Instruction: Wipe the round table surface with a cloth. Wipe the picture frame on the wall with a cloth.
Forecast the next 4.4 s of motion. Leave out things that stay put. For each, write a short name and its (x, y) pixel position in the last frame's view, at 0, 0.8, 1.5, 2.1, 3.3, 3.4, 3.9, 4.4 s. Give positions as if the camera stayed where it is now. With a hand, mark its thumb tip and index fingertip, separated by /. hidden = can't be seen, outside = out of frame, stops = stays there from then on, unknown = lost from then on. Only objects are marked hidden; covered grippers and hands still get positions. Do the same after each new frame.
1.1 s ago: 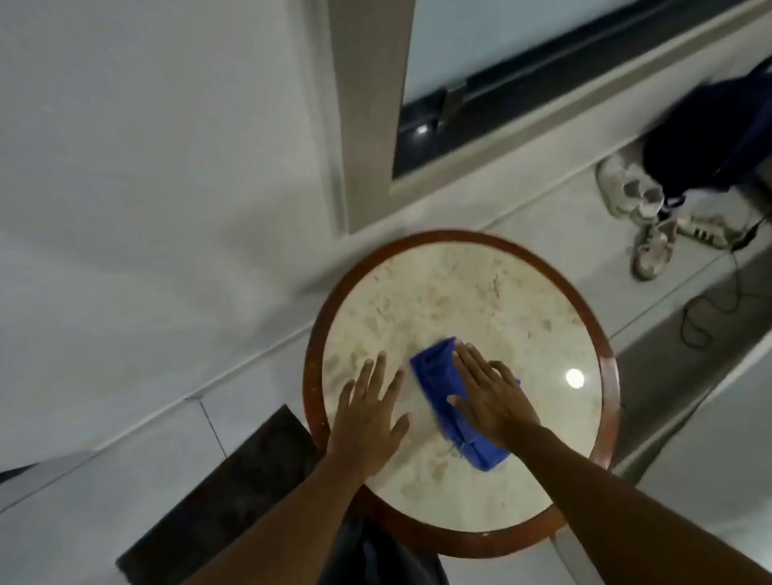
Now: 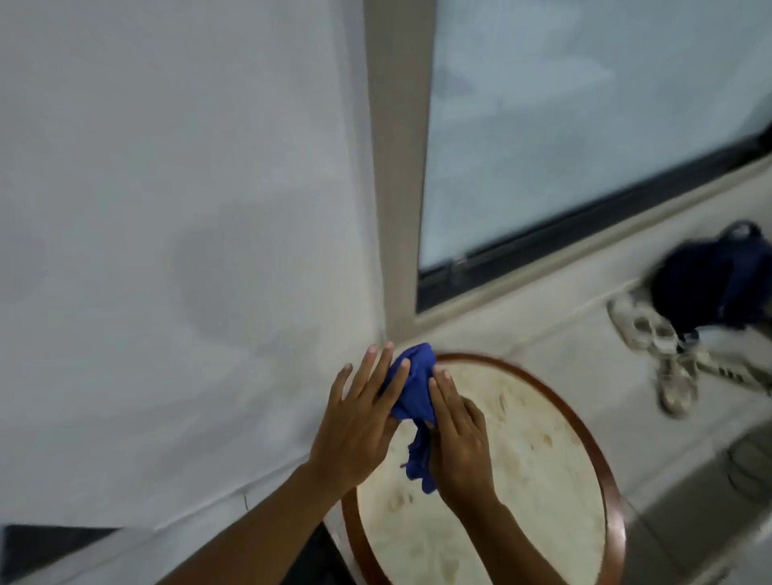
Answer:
blue cleaning cloth: (417, 404) outside hidden hidden hidden hidden outside hidden
right hand: (421, 401)/(425, 362) outside unknown

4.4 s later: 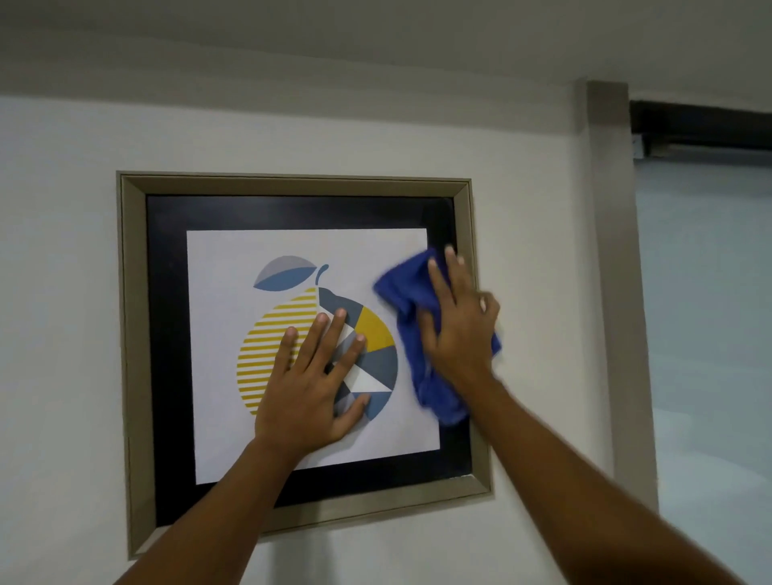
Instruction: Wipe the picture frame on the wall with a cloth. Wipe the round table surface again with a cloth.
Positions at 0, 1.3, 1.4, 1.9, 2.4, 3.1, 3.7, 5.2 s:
blue cleaning cloth: (437, 334) (431, 269) (434, 292) (460, 511) (459, 538) (442, 280) (472, 483) outside
left hand: (364, 391)/(355, 331) (362, 396)/(356, 337) (362, 394)/(355, 335) (364, 390)/(356, 332) (360, 395)/(353, 336) (363, 396)/(355, 339) (366, 405)/(358, 344) outside
right hand: (421, 296)/(432, 252) (400, 256)/(429, 215) (400, 290)/(433, 247) (428, 506)/(451, 455) (419, 516)/(458, 462) (398, 258)/(441, 220) (438, 480)/(455, 419) outside

